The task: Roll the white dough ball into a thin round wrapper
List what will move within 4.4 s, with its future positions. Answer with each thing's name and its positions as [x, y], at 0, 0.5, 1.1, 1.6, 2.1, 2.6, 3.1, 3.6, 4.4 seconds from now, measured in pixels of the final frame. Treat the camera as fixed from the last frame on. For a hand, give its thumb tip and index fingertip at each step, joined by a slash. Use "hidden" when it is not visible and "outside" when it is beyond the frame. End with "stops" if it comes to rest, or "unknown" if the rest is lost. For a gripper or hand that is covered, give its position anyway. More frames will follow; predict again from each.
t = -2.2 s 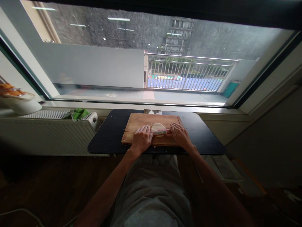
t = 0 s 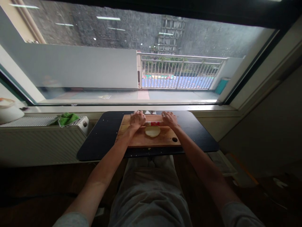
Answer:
wooden rolling pin with red label: [153, 124] [153, 123] [153, 128] [153, 133] [152, 132] [152, 127] [152, 123] [152, 121] [151, 119]
left hand: [144, 115]/[142, 114] [143, 114]/[143, 115] [145, 122]/[145, 117] [146, 132]/[147, 127] [145, 130]/[146, 123] [145, 127]/[146, 119] [146, 123]/[145, 117] stops
right hand: [162, 113]/[162, 115] [161, 114]/[160, 116] [162, 125]/[159, 122] [162, 133]/[161, 128] [162, 130]/[160, 124] [161, 122]/[159, 119] [161, 116]/[160, 116] [159, 117]/[158, 118] [158, 120]/[157, 118]

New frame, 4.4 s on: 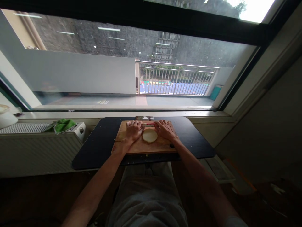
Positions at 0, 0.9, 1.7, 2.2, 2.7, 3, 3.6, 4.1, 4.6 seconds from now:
wooden rolling pin with red label: [149, 125] [150, 131] [150, 127] [150, 128] [150, 128] [149, 128] [149, 125] [149, 130] [149, 132]
left hand: [143, 127]/[143, 124] [145, 133]/[145, 128] [144, 129]/[144, 124] [145, 131]/[145, 126] [145, 129]/[144, 124] [146, 130]/[144, 125] [145, 127]/[144, 124] [144, 132]/[143, 129] [144, 134]/[143, 129]
right hand: [155, 127]/[155, 124] [158, 134]/[157, 128] [156, 128]/[155, 126] [157, 131]/[155, 126] [156, 129]/[154, 126] [156, 131]/[154, 126] [154, 127]/[154, 126] [156, 131]/[155, 127] [156, 134]/[153, 128]

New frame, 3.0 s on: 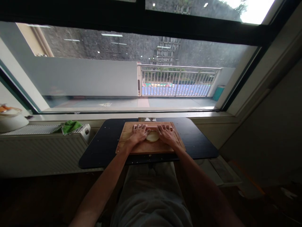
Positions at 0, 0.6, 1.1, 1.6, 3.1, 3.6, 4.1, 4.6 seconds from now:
wooden rolling pin with red label: [152, 129] [152, 126] [152, 130] [152, 132] [152, 133] [151, 128] [151, 130] [152, 141]
left hand: [149, 130]/[147, 126] [148, 128]/[147, 125] [147, 133]/[146, 130] [147, 135]/[146, 130] [145, 139]/[145, 132] [146, 130]/[146, 126] [146, 132]/[145, 129] [145, 141]/[144, 139]
right hand: [158, 132]/[157, 127] [157, 128]/[157, 127] [159, 132]/[158, 128] [159, 135]/[156, 129] [159, 135]/[158, 129] [158, 128]/[156, 124] [159, 132]/[157, 127] [160, 141]/[159, 136]

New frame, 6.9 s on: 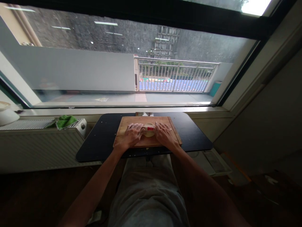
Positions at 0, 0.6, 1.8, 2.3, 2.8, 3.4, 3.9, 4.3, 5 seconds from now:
wooden rolling pin with red label: [149, 129] [148, 132] [148, 131] [149, 124] [148, 121] [148, 127] [148, 133] [148, 129] [156, 123]
left hand: [143, 130]/[144, 126] [144, 134]/[144, 125] [142, 133]/[144, 126] [144, 120]/[143, 114] [146, 118]/[145, 113] [143, 126]/[143, 124] [142, 140]/[144, 133] [127, 127]/[128, 121] [151, 126]/[147, 122]
right hand: [156, 130]/[154, 123] [155, 132]/[153, 125] [152, 131]/[152, 123] [153, 122]/[151, 115] [154, 121]/[150, 113] [153, 126]/[150, 123] [155, 137]/[151, 128] [158, 132]/[155, 126] [161, 127]/[160, 123]

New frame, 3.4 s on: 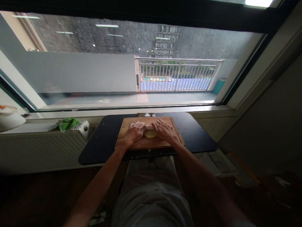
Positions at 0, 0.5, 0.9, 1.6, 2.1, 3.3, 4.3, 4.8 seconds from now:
wooden rolling pin with red label: [150, 128] [149, 134] [150, 130] [157, 124] [158, 120] [159, 120] [152, 131] [152, 132]
left hand: [145, 127]/[144, 125] [144, 142]/[146, 134] [128, 128]/[129, 122] [153, 127]/[149, 123] [154, 128]/[153, 126] [154, 138]/[155, 127] [143, 128]/[145, 121] [145, 127]/[145, 124]
right hand: [154, 127]/[152, 124] [157, 138]/[152, 129] [160, 133]/[157, 127] [163, 127]/[162, 124] [165, 125]/[163, 120] [165, 125]/[164, 121] [160, 126]/[158, 124] [160, 128]/[158, 121]

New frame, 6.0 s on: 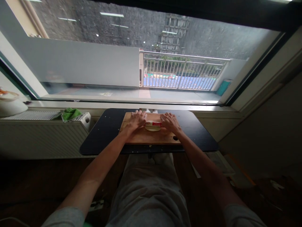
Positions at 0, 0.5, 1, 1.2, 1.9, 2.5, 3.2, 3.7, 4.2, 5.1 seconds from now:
left hand: [146, 116]/[145, 116] [145, 114]/[145, 113] [144, 112]/[145, 111] [145, 110]/[145, 110] [146, 112]/[145, 112] [146, 119]/[145, 121] [147, 124]/[148, 119] [146, 117]/[145, 115] [145, 114]/[145, 112] [146, 113]/[145, 108]
right hand: [161, 118]/[161, 118] [161, 114]/[161, 115] [162, 110]/[162, 113] [162, 110]/[162, 112] [163, 110]/[162, 113] [162, 122]/[162, 116] [162, 124]/[164, 119] [161, 115]/[166, 108] [160, 114]/[160, 111] [160, 115]/[159, 113]

